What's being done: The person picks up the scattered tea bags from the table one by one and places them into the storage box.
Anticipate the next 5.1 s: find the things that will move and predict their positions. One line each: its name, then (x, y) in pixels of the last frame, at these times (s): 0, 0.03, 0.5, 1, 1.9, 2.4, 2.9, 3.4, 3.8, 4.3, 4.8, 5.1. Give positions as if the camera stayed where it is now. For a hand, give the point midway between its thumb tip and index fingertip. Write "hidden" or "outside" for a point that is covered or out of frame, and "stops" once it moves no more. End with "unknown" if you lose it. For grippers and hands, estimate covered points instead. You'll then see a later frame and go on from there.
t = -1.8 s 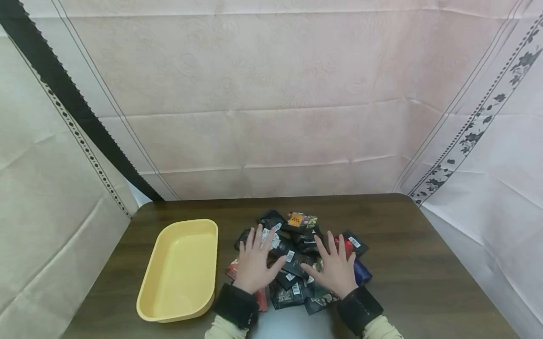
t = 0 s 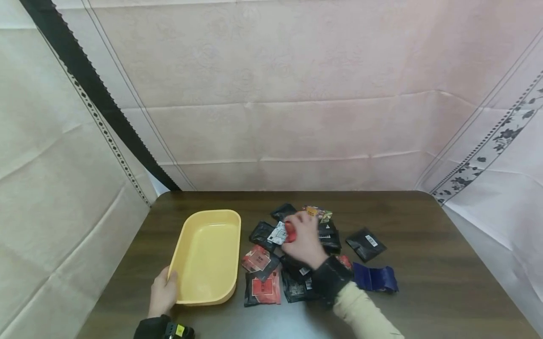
red foil tea bag: (290, 232) (282, 233) (211, 260) (210, 266) stops
black tea bag with orange label: (311, 213) (311, 213) (311, 213) (311, 213) (307, 214) (305, 215) (296, 213) (226, 227) (209, 234) stops
black tea bag with white label: (278, 234) (278, 234) (278, 234) (278, 234) (278, 234) (278, 234) (278, 234) (278, 234) (278, 234) (278, 234) (284, 230) (287, 227)
right hand: (283, 235) (276, 236) (204, 262) (214, 247) (298, 217) (295, 216) (291, 218) (225, 234) (188, 250) (212, 233) (265, 229) (271, 237)

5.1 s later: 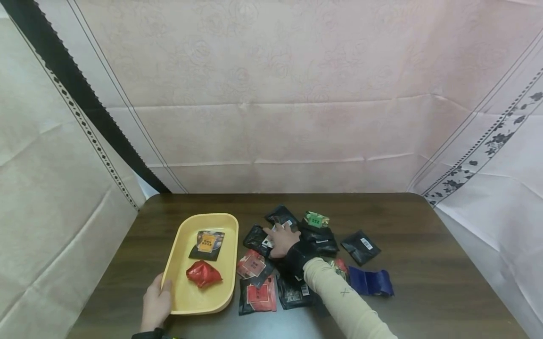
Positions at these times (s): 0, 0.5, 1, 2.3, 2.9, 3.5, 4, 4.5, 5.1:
black tea bag with white label: (283, 232) (279, 227) (252, 238) (219, 244) stops
black tea bag with barcode: (361, 247) (361, 247) (361, 247) (361, 247) (361, 247) (353, 245) (349, 244) (342, 230) (265, 226)
right hand: (266, 241) (269, 235) (249, 230) (201, 247) (305, 234) (345, 247) (347, 245) (338, 231) (262, 227)

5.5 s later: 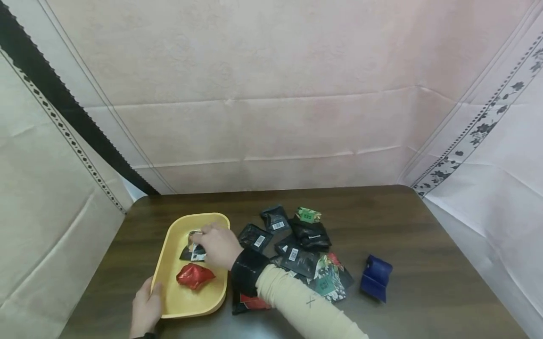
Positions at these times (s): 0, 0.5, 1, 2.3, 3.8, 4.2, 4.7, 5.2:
blue foil tea bag: (376, 278) (376, 278) (376, 278) (377, 285) (248, 271) (209, 283) (182, 282) (207, 286)
right hand: (198, 250) (168, 263) (204, 245) (359, 259) (236, 243) (194, 254) (172, 255) (222, 233)

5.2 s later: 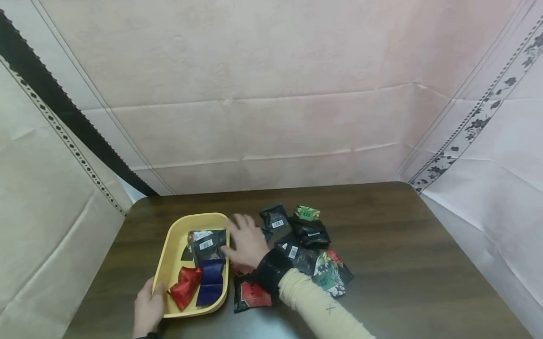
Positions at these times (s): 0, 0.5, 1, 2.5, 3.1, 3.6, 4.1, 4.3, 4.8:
black tea bag with green label: (307, 215) (302, 214) (296, 214) (205, 227) (190, 257) stops
right hand: (222, 233) (293, 212) (293, 218) (206, 237) (166, 273) (211, 250) (286, 223) (290, 222) (296, 222)

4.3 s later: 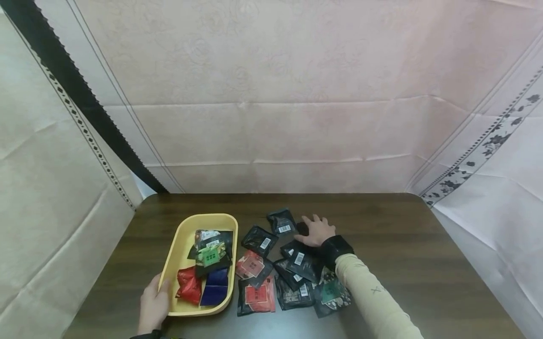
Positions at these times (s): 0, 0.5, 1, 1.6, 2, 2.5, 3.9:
black tea bag with barcode: (305, 229) (306, 228) (296, 221) (241, 228) (198, 246) (193, 255) (193, 255)
right hand: (298, 227) (303, 227) (292, 220) (237, 226) (196, 241) (187, 246) (310, 233)

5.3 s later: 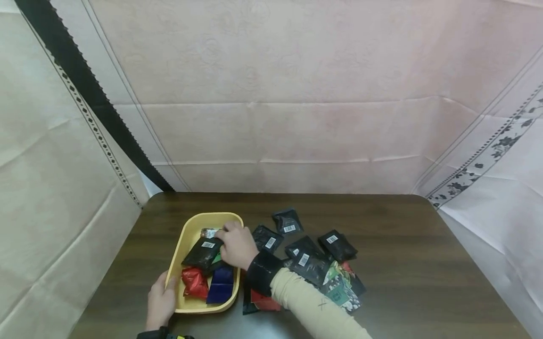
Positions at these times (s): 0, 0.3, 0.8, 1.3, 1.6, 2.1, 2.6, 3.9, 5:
black tea bag with barcode: (222, 241) (214, 247) (220, 253) (220, 253) (220, 253) (220, 253) (220, 253) hidden hidden
black tea bag with barcode: (337, 245) (337, 245) (337, 245) (331, 245) (328, 245) (328, 240) (304, 226) (206, 252) (206, 252)
right hand: (216, 241) (192, 252) (258, 230) (318, 237) (326, 244) (326, 232) (298, 227) (214, 235) (277, 222)

